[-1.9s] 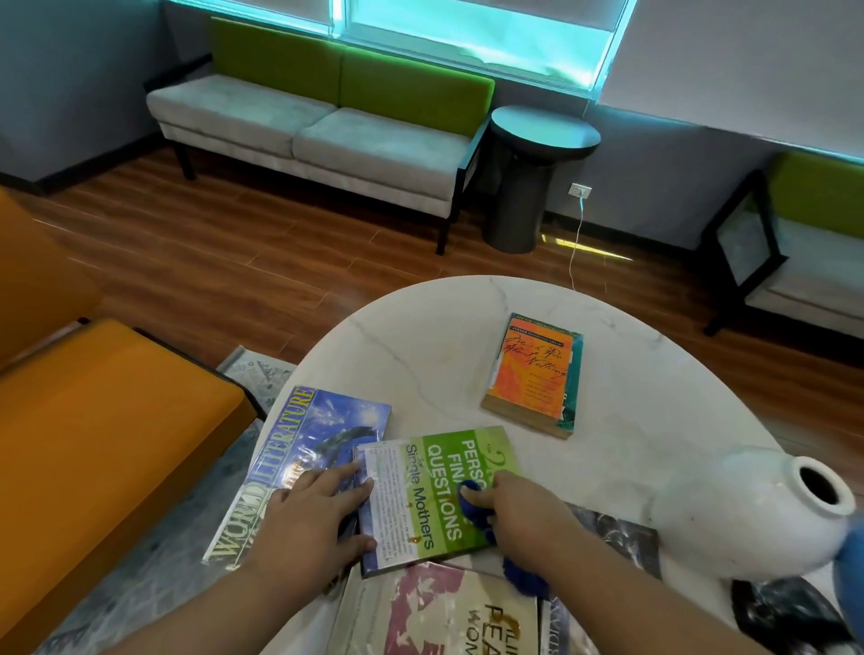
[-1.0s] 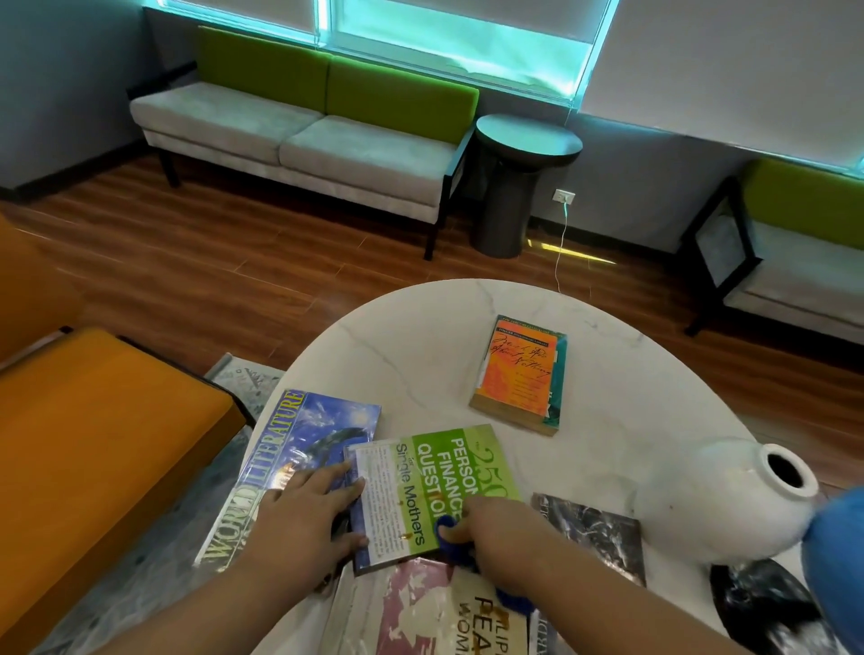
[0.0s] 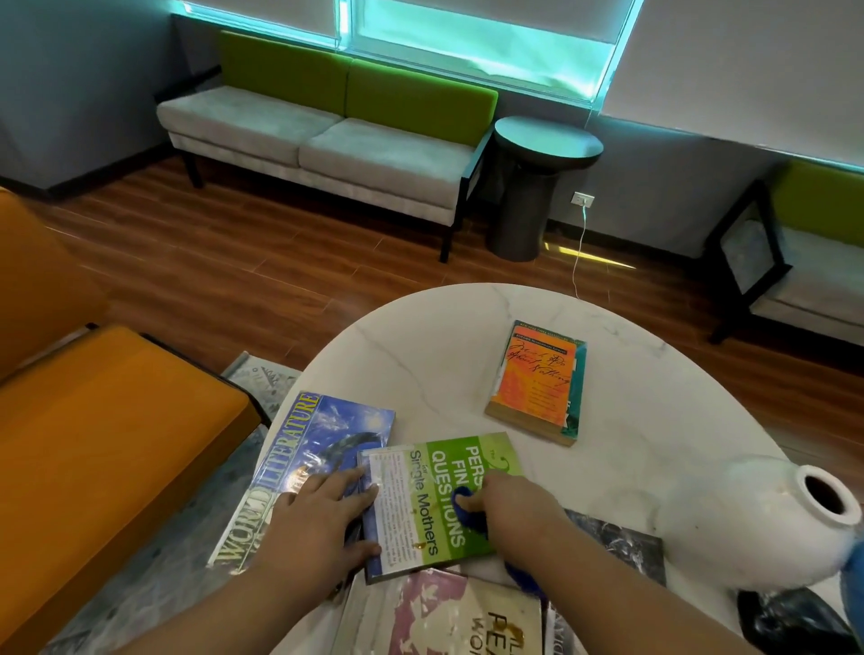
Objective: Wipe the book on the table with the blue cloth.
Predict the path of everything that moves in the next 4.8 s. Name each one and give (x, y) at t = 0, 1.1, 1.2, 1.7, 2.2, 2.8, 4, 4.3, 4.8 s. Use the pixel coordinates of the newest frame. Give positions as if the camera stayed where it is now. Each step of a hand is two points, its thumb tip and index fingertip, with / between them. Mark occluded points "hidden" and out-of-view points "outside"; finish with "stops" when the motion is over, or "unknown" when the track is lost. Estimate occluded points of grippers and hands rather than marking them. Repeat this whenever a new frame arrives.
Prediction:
blue cloth: (468, 511) (445, 484) (436, 472) (431, 468) (432, 493) (432, 505) (482, 480) (509, 488) (471, 530)
right hand: (460, 505)/(479, 495) (448, 487)/(443, 468) (446, 478)/(430, 454) (440, 471)/(430, 454) (444, 500)/(427, 480) (442, 521)/(436, 497) (491, 503)/(469, 463) (520, 522)/(496, 471) (488, 552)/(454, 503)

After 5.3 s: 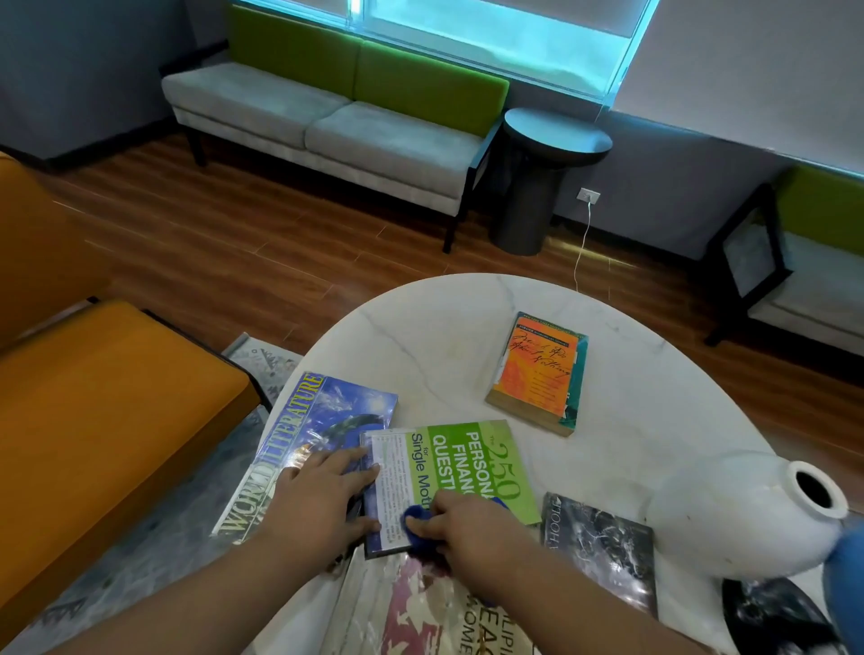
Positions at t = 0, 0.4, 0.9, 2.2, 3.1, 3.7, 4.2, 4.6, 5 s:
blue cloth: (419, 529) (396, 541) (417, 502) (416, 483) (403, 468) (384, 451) (405, 433) (480, 461) (411, 475)
left hand: (386, 515)/(384, 452) (390, 552)/(383, 457) (388, 544)/(385, 455) (392, 541)/(384, 449) (389, 538)/(370, 431) (392, 550)/(359, 499) (387, 586)/(349, 516) (387, 538)/(374, 430) (389, 540)/(376, 430)
right hand: (435, 538)/(403, 508) (409, 549)/(378, 525) (427, 520)/(406, 485) (421, 503)/(408, 472) (420, 487)/(390, 451) (409, 468)/(372, 430) (427, 457)/(395, 416) (448, 472)/(478, 472) (421, 501)/(401, 461)

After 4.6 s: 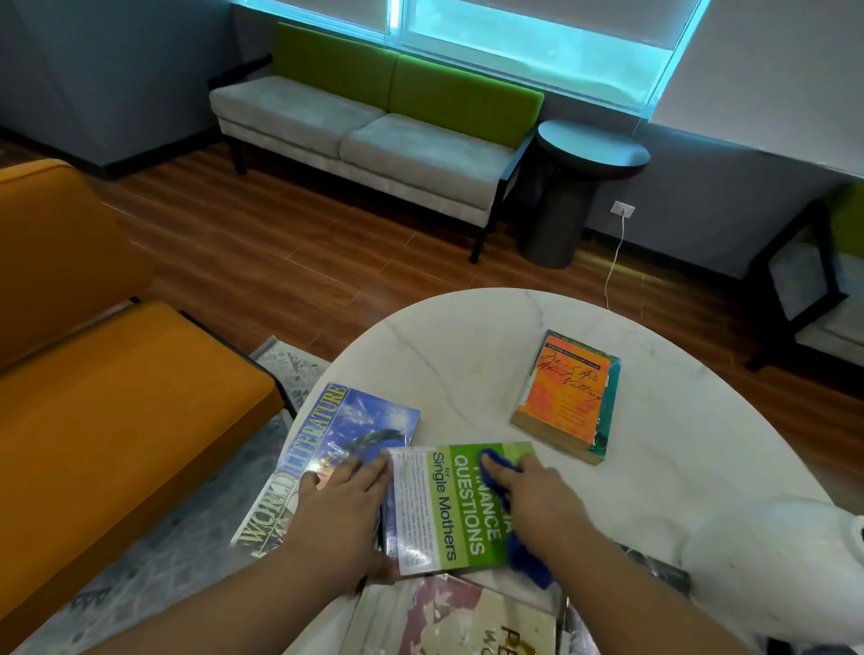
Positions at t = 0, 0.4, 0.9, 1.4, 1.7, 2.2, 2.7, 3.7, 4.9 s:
blue cloth: (502, 486) (430, 496) (454, 490) (545, 516) (524, 495) (507, 511) (531, 523) (581, 517) (608, 405)
green and white Personal Finance Questions book: (466, 506) (469, 507) (466, 506) (466, 507) (467, 506) (467, 507) (467, 507) (478, 514) (528, 484)
left hand: (403, 562)/(394, 448) (405, 564)/(396, 447) (404, 562)/(394, 448) (404, 561)/(394, 448) (405, 560)/(395, 447) (406, 564)/(395, 448) (410, 560)/(398, 451) (424, 461)/(419, 457) (476, 453)/(484, 439)
right hand: (468, 496)/(499, 498) (439, 524)/(420, 481) (459, 521)/(445, 462) (467, 489)/(436, 437) (475, 535)/(435, 505) (482, 585)/(433, 545) (521, 538)/(498, 511) (596, 517)/(565, 485) (606, 417)/(604, 386)

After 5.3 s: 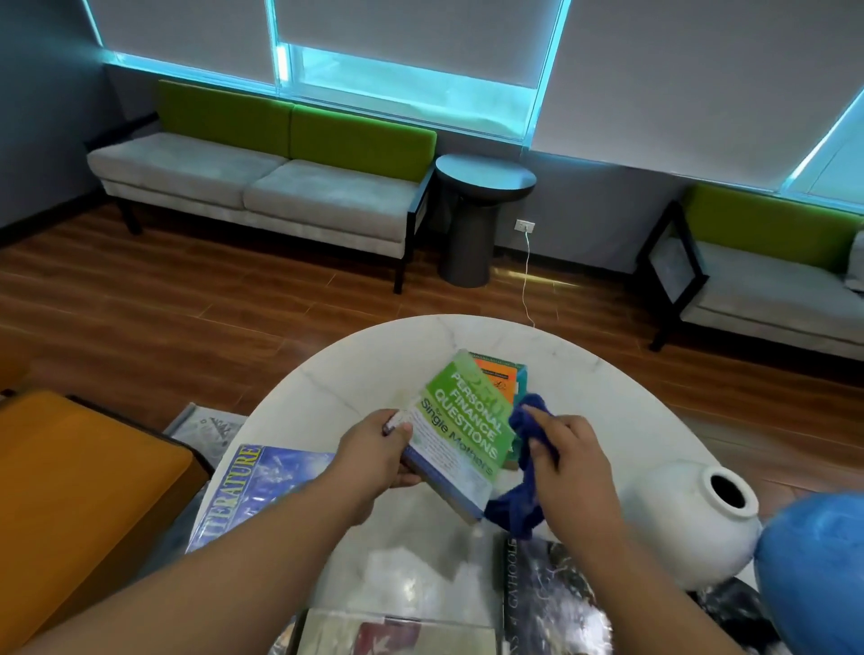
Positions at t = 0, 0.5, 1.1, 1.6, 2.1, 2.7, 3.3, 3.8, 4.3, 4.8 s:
blue cloth: (522, 473) (517, 511) (509, 508) (533, 516) (532, 635) outside outside outside outside outside
green and white Personal Finance Questions book: (456, 432) (492, 388) stops
beige and pink Filipino Peace Women book: (397, 636) (397, 636) (397, 636) (397, 636) outside outside outside outside outside outside
left hand: (403, 423)/(412, 419) (444, 414)/(458, 406) (434, 418)/(433, 414) (418, 535)/(435, 522) outside/(400, 599) outside/(392, 608) outside/(378, 605) outside/(343, 601) outside/(338, 604) outside/(311, 601)
right hand: (534, 434)/(524, 407) (529, 470)/(516, 453) (519, 469)/(508, 438) (544, 474)/(545, 446) (546, 574)/(540, 538) outside/(559, 611) outside/(569, 639) outside/(555, 618) (546, 641)/(547, 605) (554, 634)/(554, 595)

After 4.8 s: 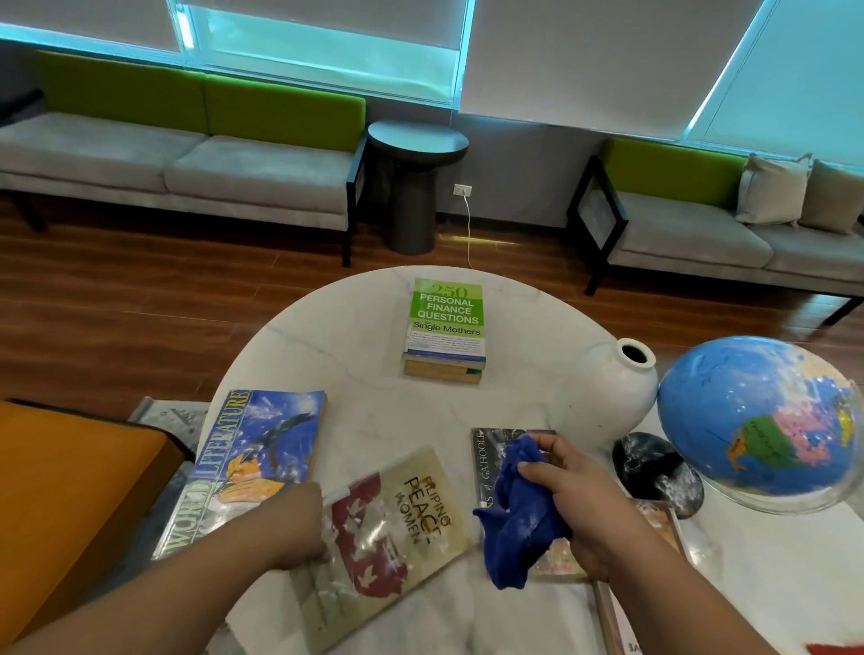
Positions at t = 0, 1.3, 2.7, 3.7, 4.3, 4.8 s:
blue cloth: (517, 517) (449, 587) (423, 610) (379, 552) (385, 531) (393, 544)
beige and pink Filipino Peace Women book: (382, 543) (395, 492) stops
left hand: (335, 544)/(318, 504) (370, 553)/(346, 486) (372, 551)/(344, 478) (357, 547)/(342, 488) stops
right hand: (516, 465)/(515, 442) (410, 524)/(401, 513) (377, 566)/(362, 557) (372, 575)/(359, 563) (379, 572)/(357, 551) (392, 552)/(368, 540)

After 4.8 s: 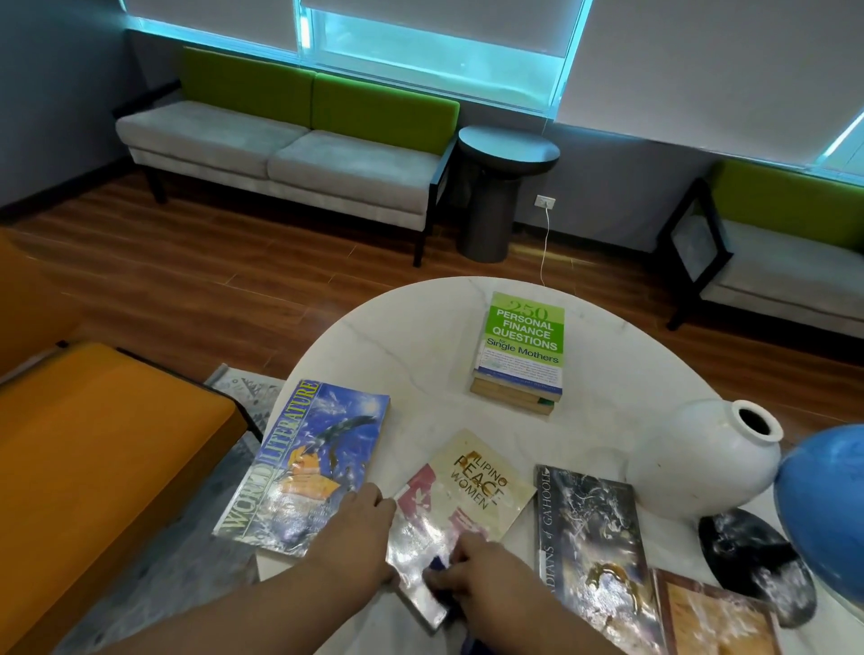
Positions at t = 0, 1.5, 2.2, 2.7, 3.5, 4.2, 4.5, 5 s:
blue cloth: (440, 575) (486, 637) (482, 652) (521, 553) (498, 610) (516, 576) (513, 582) (510, 577)
left hand: (406, 566)/(395, 505) (415, 566)/(397, 509) (411, 567)/(395, 509) (410, 566)/(394, 510) (403, 561)/(398, 501) (393, 560)/(393, 500) (379, 554)/(390, 491) (385, 541)/(389, 497)
right hand: (438, 585)/(414, 564) (461, 568)/(436, 544) (450, 589)/(429, 575) (533, 487)/(526, 467) (502, 547)/(495, 526) (521, 522)/(498, 484) (508, 520)/(485, 488) (504, 524)/(486, 484)

